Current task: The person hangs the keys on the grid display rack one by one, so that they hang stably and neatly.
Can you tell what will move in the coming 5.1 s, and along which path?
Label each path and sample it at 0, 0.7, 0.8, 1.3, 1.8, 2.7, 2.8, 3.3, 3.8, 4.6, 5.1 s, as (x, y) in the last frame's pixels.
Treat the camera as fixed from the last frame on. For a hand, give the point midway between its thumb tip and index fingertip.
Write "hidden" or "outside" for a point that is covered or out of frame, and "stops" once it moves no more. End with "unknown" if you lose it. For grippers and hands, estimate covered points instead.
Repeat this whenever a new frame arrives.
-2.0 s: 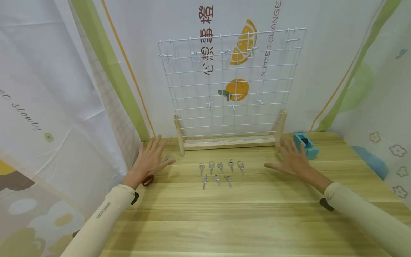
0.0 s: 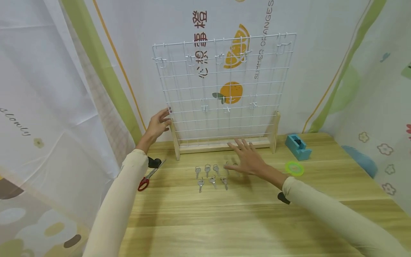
silver key with ring: (198, 171) (198, 171) (198, 171) (198, 171) (198, 171) (196, 172) (196, 172) (197, 172) (197, 163) (182, 144) (172, 125)
right hand: (227, 155) (208, 160) (206, 160) (197, 163) (195, 166) (196, 170) (196, 170) (197, 167) (195, 161) (181, 139) (170, 117)

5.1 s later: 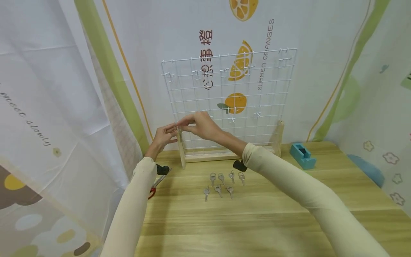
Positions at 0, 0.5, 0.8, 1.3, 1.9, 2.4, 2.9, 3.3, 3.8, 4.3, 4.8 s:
silver key with ring: (180, 134) (171, 99) (168, 89) (166, 85) (168, 85) stops
right hand: (178, 127) (169, 94) (164, 81) (161, 74) (165, 77) (173, 87) (187, 101) (200, 115) (209, 131) (212, 148) (214, 163)

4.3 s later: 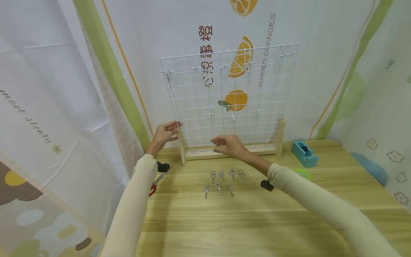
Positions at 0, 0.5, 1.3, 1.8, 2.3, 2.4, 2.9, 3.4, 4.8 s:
silver key with ring: (213, 176) (213, 176) (212, 176) (212, 176) (214, 176) (215, 176) (212, 167) (210, 151) (203, 106)
right hand: (212, 146) (215, 161) (211, 172) (212, 173) (212, 170) (211, 170) (209, 161) (206, 146) (201, 97)

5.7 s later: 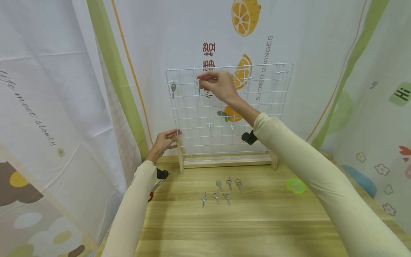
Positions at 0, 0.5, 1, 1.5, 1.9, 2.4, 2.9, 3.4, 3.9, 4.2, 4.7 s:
right hand: (198, 80) (199, 81) (200, 82) (204, 86) (207, 95) (214, 107) (222, 123) (225, 141) (225, 155) (224, 164) (222, 175)

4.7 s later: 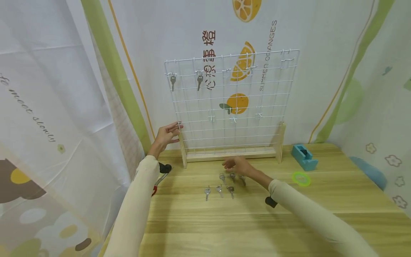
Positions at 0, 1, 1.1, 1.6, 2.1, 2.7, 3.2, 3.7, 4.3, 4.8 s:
silver key with ring: (223, 178) (222, 178) (222, 178) (222, 180) (220, 177) (224, 158) (226, 145) (225, 130) (226, 101) (230, 78)
right hand: (224, 169) (221, 177) (221, 176) (221, 178) (219, 172) (223, 156) (225, 140) (225, 123) (228, 92) (231, 67)

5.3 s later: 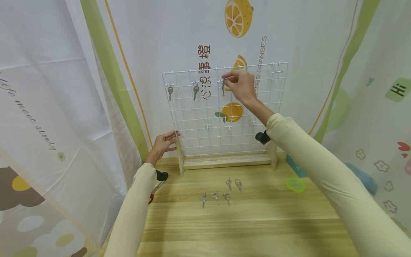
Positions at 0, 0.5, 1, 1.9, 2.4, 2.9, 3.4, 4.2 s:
right hand: (223, 78) (225, 80) (227, 101) (232, 146) (236, 158) (235, 169) (231, 176) (229, 179)

